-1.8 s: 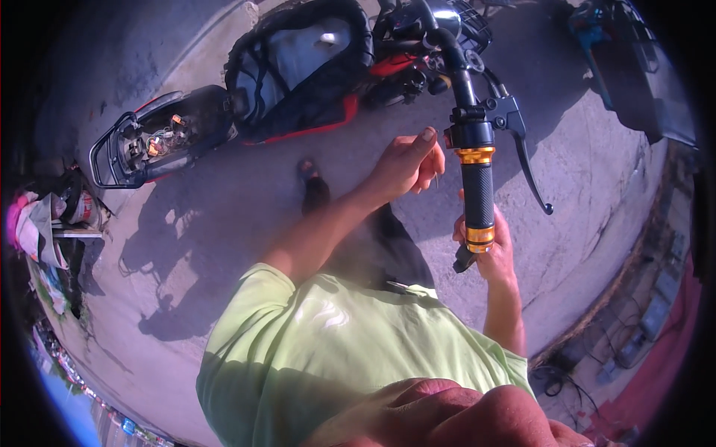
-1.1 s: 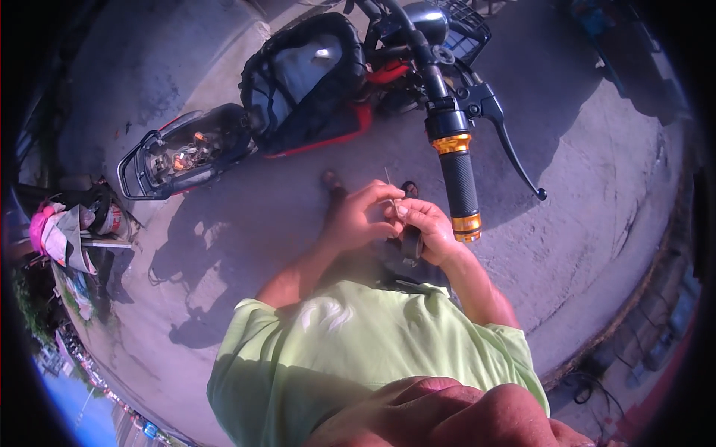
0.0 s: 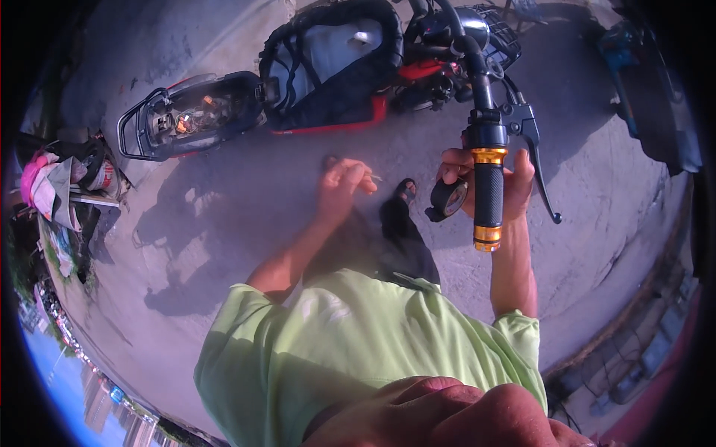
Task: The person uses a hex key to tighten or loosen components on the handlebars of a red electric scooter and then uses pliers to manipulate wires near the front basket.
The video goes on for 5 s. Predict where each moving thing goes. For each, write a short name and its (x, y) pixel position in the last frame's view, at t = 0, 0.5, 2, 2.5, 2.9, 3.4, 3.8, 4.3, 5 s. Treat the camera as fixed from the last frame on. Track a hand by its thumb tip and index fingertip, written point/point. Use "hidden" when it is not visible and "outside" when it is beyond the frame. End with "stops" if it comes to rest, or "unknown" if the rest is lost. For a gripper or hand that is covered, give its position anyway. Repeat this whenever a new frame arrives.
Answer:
small metal hex key: (373, 178) (377, 187) (512, 218) (547, 168) (561, 130) (575, 96) (564, 56) hidden hidden
roll of black electrical tape: (447, 197) (462, 188) (518, 249) (557, 200) (573, 158) (588, 113) (581, 78) (561, 31) (555, 30)
left hand: (358, 165)/(366, 171) (363, 176)/(370, 182) (516, 222)/(512, 223) (547, 173)/(545, 170) (563, 137)/(560, 136) (518, 101)/(513, 99) (476, 80)/(471, 79) (445, 90)/(441, 91) (445, 87)/(434, 87)
right hand: (528, 150)/(451, 147) (527, 136)/(459, 127) (514, 229)/(507, 232) (549, 180)/(544, 183) (563, 140)/(560, 144) (578, 100)/(575, 101) (569, 63)/(566, 65) (544, 20)/(545, 24) (538, 21)/(539, 23)

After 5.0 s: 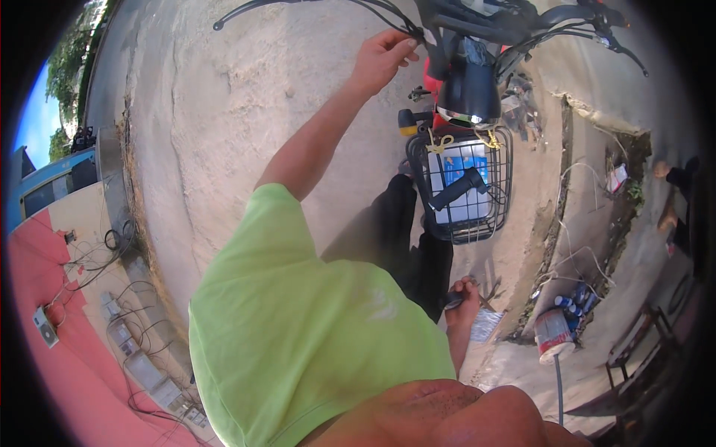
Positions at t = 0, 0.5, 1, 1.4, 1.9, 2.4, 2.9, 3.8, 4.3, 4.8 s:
roll of black electrical tape: (453, 301) (444, 289) (441, 291) (439, 293) (423, 286) (442, 292) (545, 205) hidden hidden hidden
black handlebar cable with loose wires: (405, 32) (376, 23) (374, 24) (389, 28) (402, 34) (402, 33) (397, 39) (322, 31) (330, 33) (346, 30)
left hand: (411, 43)/(415, 39) (399, 39)/(401, 36) (395, 37)/(401, 36) (394, 37)/(395, 36) (386, 34)/(396, 32) (386, 30)/(386, 33) (387, 39)/(389, 37) (344, 43)/(350, 37) (341, 37)/(347, 33) (361, 37)/(370, 36)
right hand: (469, 283)/(467, 282) (461, 270)/(460, 270) (460, 273)/(459, 270) (457, 276)/(453, 273) (442, 269)/(437, 266) (461, 277)/(456, 275) (561, 177)/(550, 191) (493, 102)/(497, 101) (499, 107)/(499, 104) (498, 108)/(499, 105)

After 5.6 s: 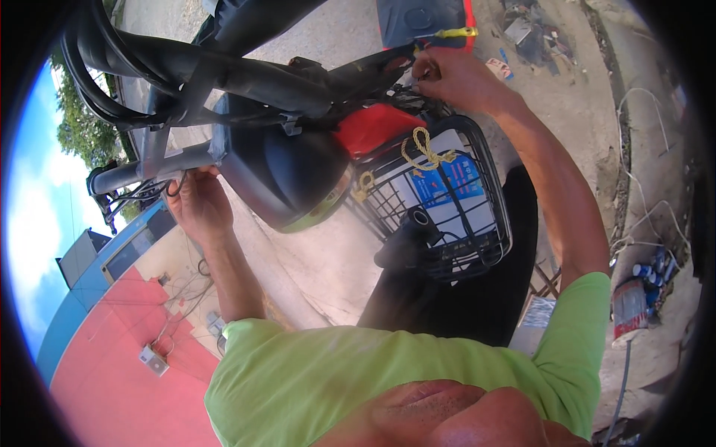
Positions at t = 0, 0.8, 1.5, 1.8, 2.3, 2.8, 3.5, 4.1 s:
roll of black electrical tape: hidden hidden hidden hidden hidden hidden (474, 313) (337, 329)
black throttle grip with cable: (405, 238) (405, 238) (405, 238) (405, 238) (405, 238) (405, 238) (406, 235) (275, 261)
black handlebar cable with loose wires: (169, 188) (168, 184) (185, 173) (182, 176) (185, 175) (184, 171) (176, 171) (168, 170)
left hand: (185, 179)/(180, 174) (169, 187)/(167, 174) (193, 172)/(199, 159) (190, 171)/(195, 157) (201, 166)/(202, 154) (210, 157)/(208, 145) (392, 250)/(387, 213) (263, 286)/(270, 259)
right hand: (419, 81)/(422, 74) (416, 94)/(417, 81) (427, 86)/(427, 76) (424, 85)/(422, 75) (431, 82)/(436, 75) (456, 72)/(463, 69) (490, 297)/(493, 283) (339, 330)/(346, 297)

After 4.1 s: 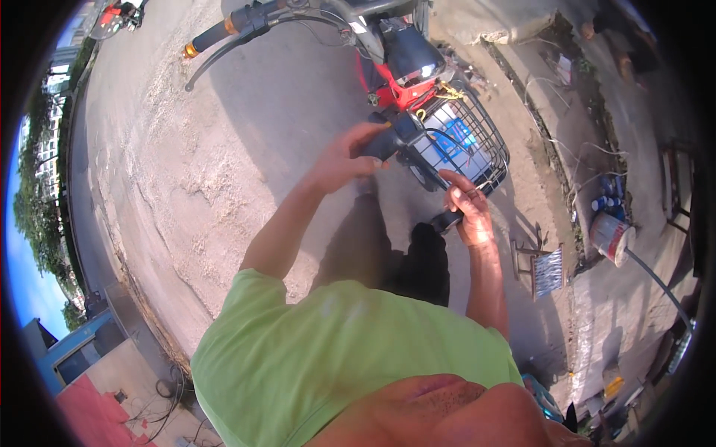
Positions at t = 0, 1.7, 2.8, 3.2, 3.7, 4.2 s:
roll of black electrical tape: (446, 220) (337, 110) (335, 110) (375, 148) (465, 190) (498, 204)
black throttle grip with cable: (388, 140) (213, 27) (213, 25) (144, 88) (406, 133) (435, 128)
left hand: (379, 163)/(388, 132) (198, 43)/(204, 16) (199, 41)/(200, 15) (154, 103)/(129, 84) (399, 139)/(404, 112) (424, 129)/(425, 112)
right hand: (460, 192)/(446, 174) (331, 61)/(322, 81) (335, 63)/(325, 82) (394, 105)/(373, 123) (477, 163)/(467, 160) (510, 181)/(502, 177)

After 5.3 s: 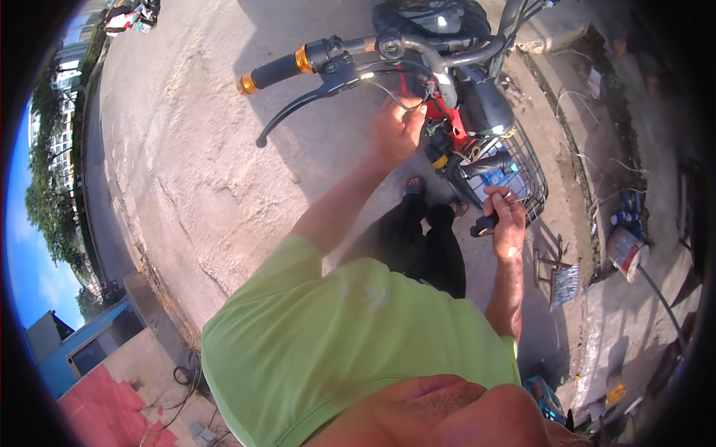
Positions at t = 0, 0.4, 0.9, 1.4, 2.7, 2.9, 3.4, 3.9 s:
small metal hex key: (509, 198) (511, 236) (569, 279) (600, 264) (509, 110) (509, 120) (515, 118) (515, 118)
roll of black electrical tape: (486, 225) (479, 259) (544, 294) (587, 275) (512, 120) (498, 113) (494, 101) (494, 101)
yellow-handled wire stripping pliers: hidden hidden hidden hidden (479, 125) (479, 125) (479, 125) (469, 136)
black handlebar cable with loose wires: (403, 104) (416, 99) (454, 110) stops
left hand: (421, 107)/(419, 99) (426, 107)/(422, 97) (521, 249)/(523, 230) (596, 285)/(599, 269) (516, 115)/(514, 112) (502, 107)/(500, 106) (486, 120)/(478, 123) (476, 138)/(467, 142)
right hand: (497, 195)/(486, 191) (498, 228)/(482, 230) (573, 279)/(562, 278) (613, 273)/(606, 267) (515, 107)/(516, 114) (513, 111)/(511, 115) (538, 135)/(536, 141) (545, 132)/(543, 135)

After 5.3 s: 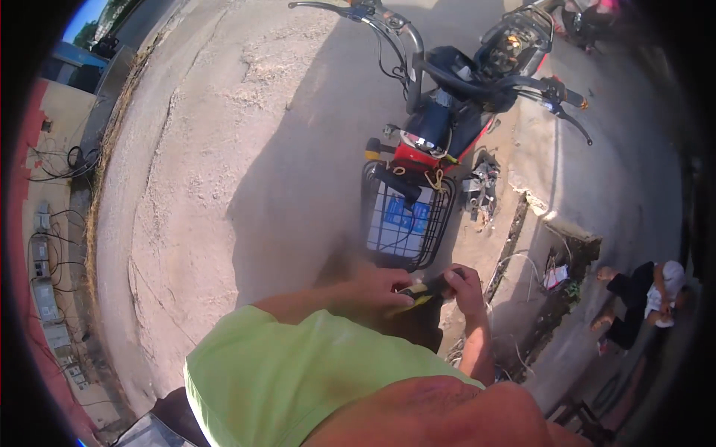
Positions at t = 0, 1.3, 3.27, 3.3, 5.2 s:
yellow-handled wire stripping pliers: (421, 293) (320, 81) (355, 63) (355, 63) (367, 64)
black handlebar cable with loose wires: (387, 72) (376, 63) (374, 62) (375, 62) (384, 63)
left hand: (406, 298)/(408, 287) (311, 113)/(323, 100) (345, 81)/(351, 71) (345, 82)/(351, 71) (359, 83)/(360, 73)
right hand: (444, 270)/(440, 276) (382, 79)/(389, 77) (379, 84)/(384, 80) (379, 84)/(384, 80) (389, 85)/(388, 82)

